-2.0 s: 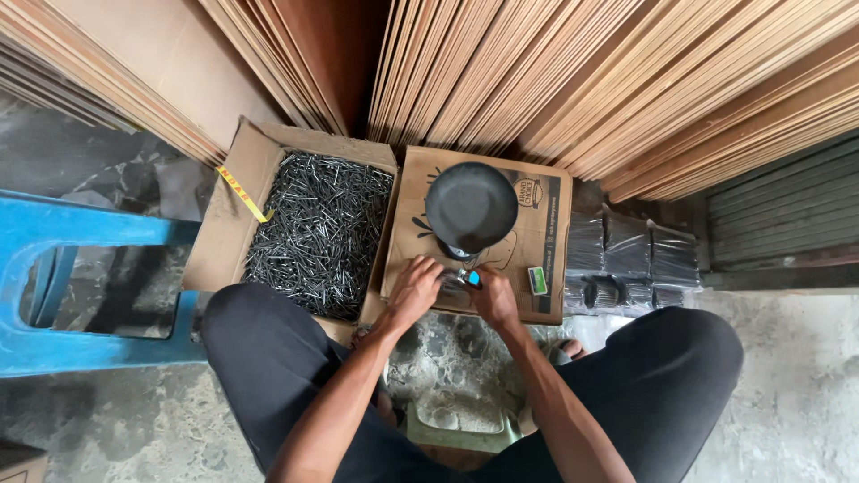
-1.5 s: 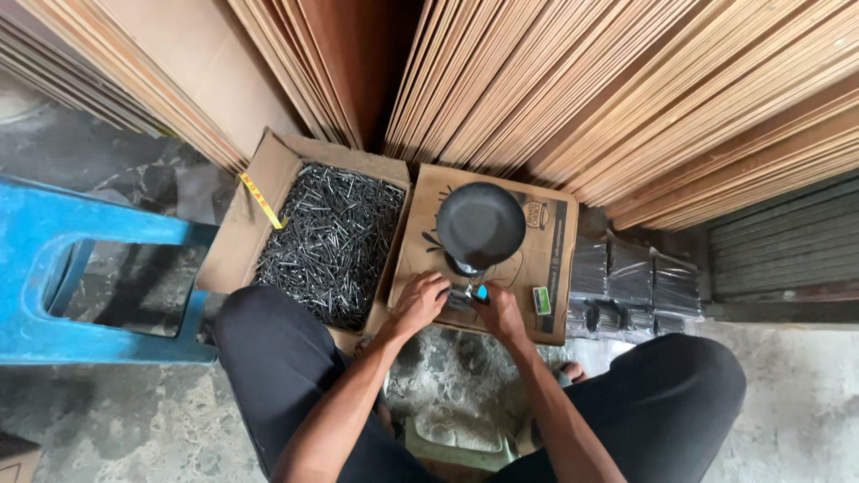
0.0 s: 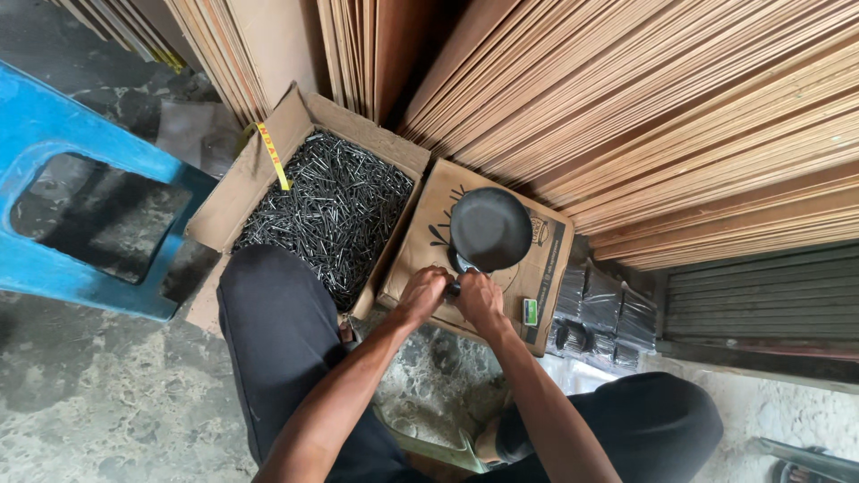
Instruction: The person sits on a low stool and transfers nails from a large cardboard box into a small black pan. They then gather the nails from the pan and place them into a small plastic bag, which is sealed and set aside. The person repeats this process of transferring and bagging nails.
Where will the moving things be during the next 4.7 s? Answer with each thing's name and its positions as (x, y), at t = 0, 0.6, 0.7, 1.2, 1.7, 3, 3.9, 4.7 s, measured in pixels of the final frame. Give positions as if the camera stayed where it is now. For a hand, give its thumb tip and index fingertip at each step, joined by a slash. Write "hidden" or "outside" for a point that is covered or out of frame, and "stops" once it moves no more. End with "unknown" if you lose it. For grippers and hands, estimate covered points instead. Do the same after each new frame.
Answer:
blue and silver stapler: hidden hidden hidden hidden (487, 294) (472, 295) hidden (505, 294)
small plastic bag of nails: (452, 287) (453, 288) (455, 290) (452, 293) (467, 292) (463, 294) (461, 293) (474, 300)
left hand: (437, 303)/(444, 292) (441, 297)/(450, 285) (453, 298)/(461, 287) (448, 304)/(460, 281) (459, 291)/(464, 289) (465, 292)/(463, 288) (460, 311)/(474, 285) (467, 295)/(471, 292)
right hand: (458, 297)/(460, 292) (458, 299)/(460, 291) (458, 299)/(460, 291) (455, 301)/(460, 288) (472, 306)/(484, 287) (461, 310)/(473, 292) (458, 301)/(463, 295) (496, 294)/(505, 300)

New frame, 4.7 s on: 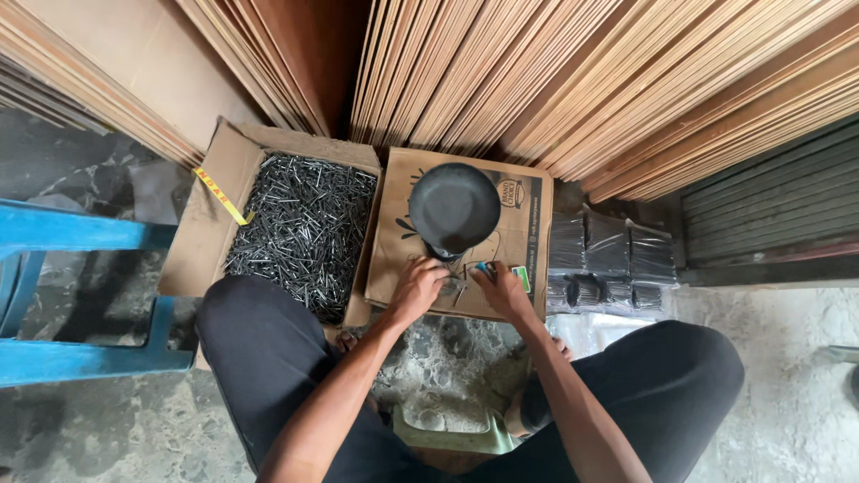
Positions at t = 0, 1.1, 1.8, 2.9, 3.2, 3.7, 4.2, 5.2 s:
blue and silver stapler: (483, 270) hidden hidden (485, 276) (479, 271) (502, 278) stops
small plastic bag of nails: (452, 284) (453, 284) (453, 286) (443, 278) (442, 277) (448, 276) (469, 261) (539, 258)
left hand: (445, 280)/(448, 277) (444, 287)/(449, 281) (447, 309)/(452, 277) (441, 287)/(437, 265) (441, 289)/(437, 267) (442, 293)/(441, 277) (460, 269)/(455, 253) (515, 273)/(508, 259)
right hand: (471, 273)/(487, 275) (455, 299)/(461, 280) (457, 297)/(462, 284) (488, 282)/(495, 269) (477, 280)/(478, 261) (472, 293)/(457, 260) (472, 276)/(477, 263) (535, 275)/(552, 257)

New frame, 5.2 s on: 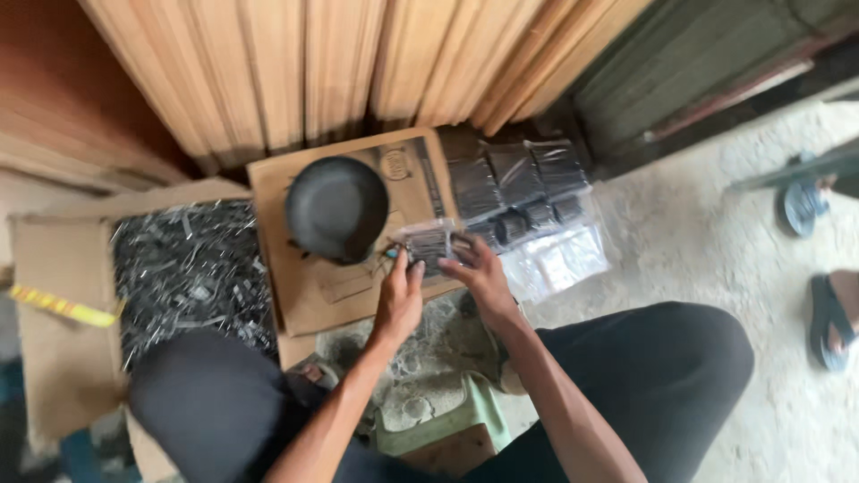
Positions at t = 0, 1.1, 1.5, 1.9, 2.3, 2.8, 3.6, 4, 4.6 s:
small plastic bag of nails: (429, 247) (531, 229) (517, 238) (515, 236) (539, 245) hidden hidden hidden hidden
left hand: (420, 263)/(410, 248) (514, 247)/(508, 235) (498, 258)/(489, 251) (499, 252)/(492, 245) (541, 259)/(541, 240) (421, 276)/(424, 270) (266, 281)/(255, 281) (264, 289)/(257, 282) (248, 306)/(249, 310)
right hand: (436, 261)/(451, 232) (535, 228)/(537, 244) (528, 242)/(524, 253) (528, 239)/(524, 250) (556, 276)/(565, 283) (473, 266)/(472, 256) (317, 315)/(315, 308) (317, 309)/(313, 305) (327, 301)/(322, 296)

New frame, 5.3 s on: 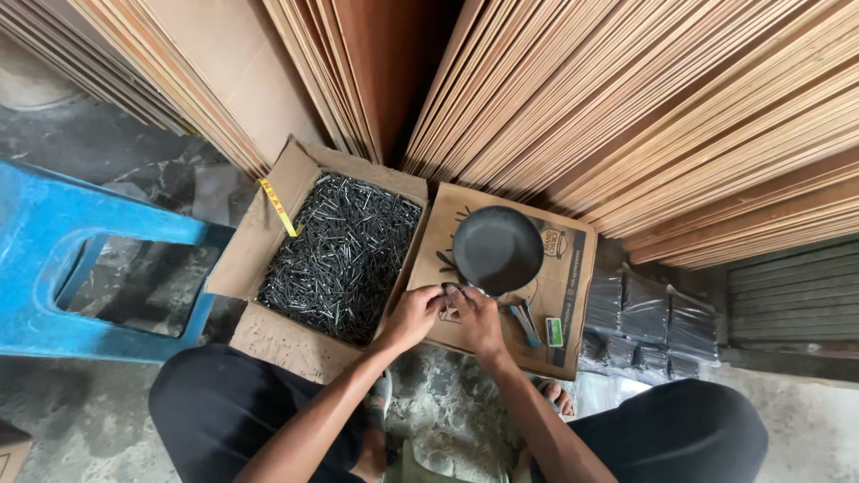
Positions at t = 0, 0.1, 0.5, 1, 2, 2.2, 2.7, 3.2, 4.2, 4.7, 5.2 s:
small bunch of nails: (450, 293) (448, 294) (457, 290) (486, 250) (486, 250) (486, 250) (486, 250) (486, 250) hidden hidden hidden
small bunch of nails: hidden hidden hidden hidden (348, 281) (368, 257) (470, 291) (512, 271) (491, 247) stops
left hand: (446, 300)/(449, 301) (445, 301)/(447, 302) (455, 295)/(449, 287) (350, 286)/(346, 281) (353, 284)/(359, 286) (378, 264)/(378, 263) (463, 305)/(465, 303) (387, 261)/(384, 265) (368, 296)/(354, 279) (367, 306)/(366, 296) (350, 276)/(350, 281)
right hand: (450, 290)/(445, 294) (450, 292)/(446, 294) (468, 282)/(468, 284) (491, 277)/(495, 269) (467, 300)/(464, 295) (460, 300)/(456, 295) (467, 281)/(456, 287) (507, 266)/(513, 270) (467, 336)/(461, 339) (457, 343)/(453, 344) (450, 336)/(447, 338)

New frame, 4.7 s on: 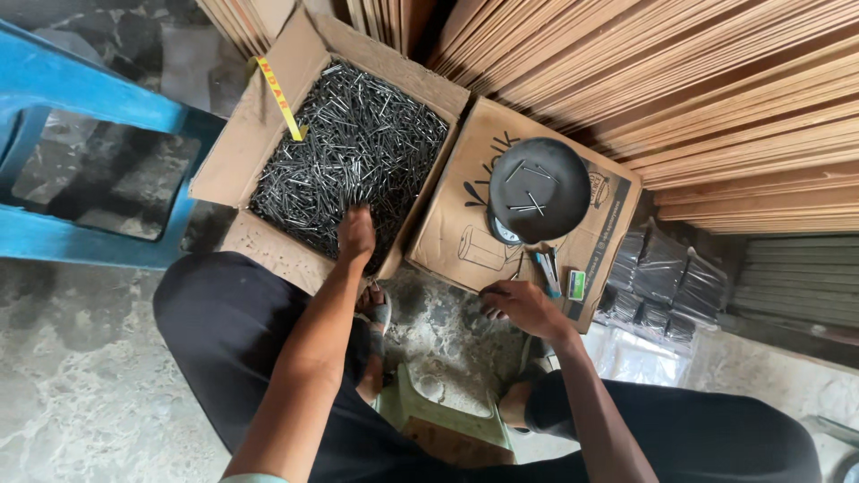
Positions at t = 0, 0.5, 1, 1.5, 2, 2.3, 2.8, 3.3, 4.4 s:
small bunch of nails: hidden (359, 201) (503, 234) (524, 225) (538, 199) (538, 199) hidden hidden hidden
small bunch of nails: hidden hidden hidden hidden hidden hidden hidden (358, 205) (539, 227)
left hand: (373, 233)/(372, 222) (360, 200)/(359, 206) (497, 244)/(503, 232) (518, 270)/(524, 232) (362, 222)/(360, 206) (370, 226)/(369, 203) (378, 220)/(373, 212) (373, 219)/(371, 216) (446, 201)/(449, 185)
right hand: (485, 298)/(478, 296) (482, 291)/(475, 291) (498, 244)/(482, 248) (522, 227)/(518, 220) (520, 238)/(525, 220) (491, 290)/(473, 272) (467, 283)/(462, 276) (483, 279)/(474, 270) (533, 235)/(526, 232)

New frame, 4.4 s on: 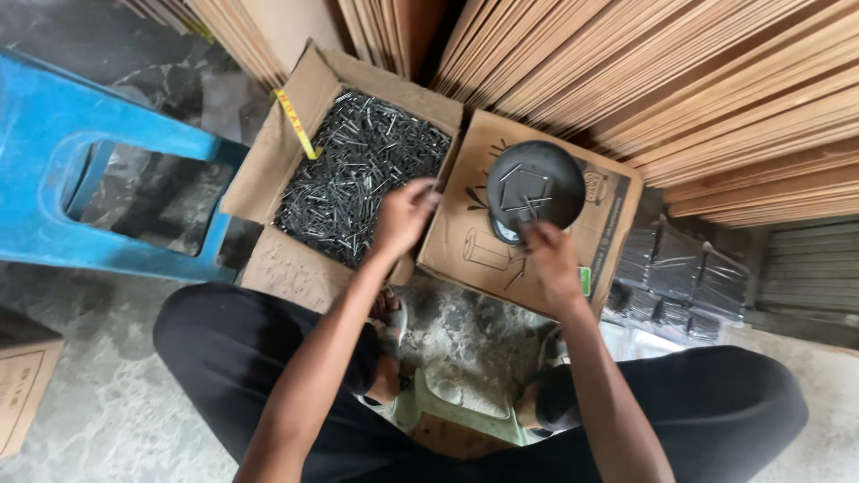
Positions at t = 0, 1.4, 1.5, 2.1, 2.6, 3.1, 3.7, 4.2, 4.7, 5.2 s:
small bunch of nails: (530, 219) (533, 191) (533, 191) hidden hidden hidden hidden hidden hidden hidden
small bunch of nails: hidden (372, 202) (377, 192) (491, 248) (511, 238) (532, 192) (532, 192) hidden hidden hidden
small bunch of nails: hidden hidden hidden hidden hidden hidden hidden (380, 211) (393, 212) (472, 242)
left hand: (438, 198)/(441, 183) (381, 220)/(382, 214) (383, 212)/(385, 203) (489, 250)/(498, 248) (464, 218)/(467, 197) (392, 231)/(393, 221) (392, 229)/(396, 216) (388, 217)/(389, 217) (402, 214)/(402, 214) (472, 241)/(475, 233)
right hand: (527, 228)/(520, 226) (480, 274)/(469, 266) (481, 275)/(470, 267) (478, 265)/(481, 242) (515, 244)/(510, 243) (504, 241)/(508, 222) (484, 259)/(477, 244) (485, 260)/(478, 249) (474, 263)/(468, 244) (467, 253)/(457, 244)

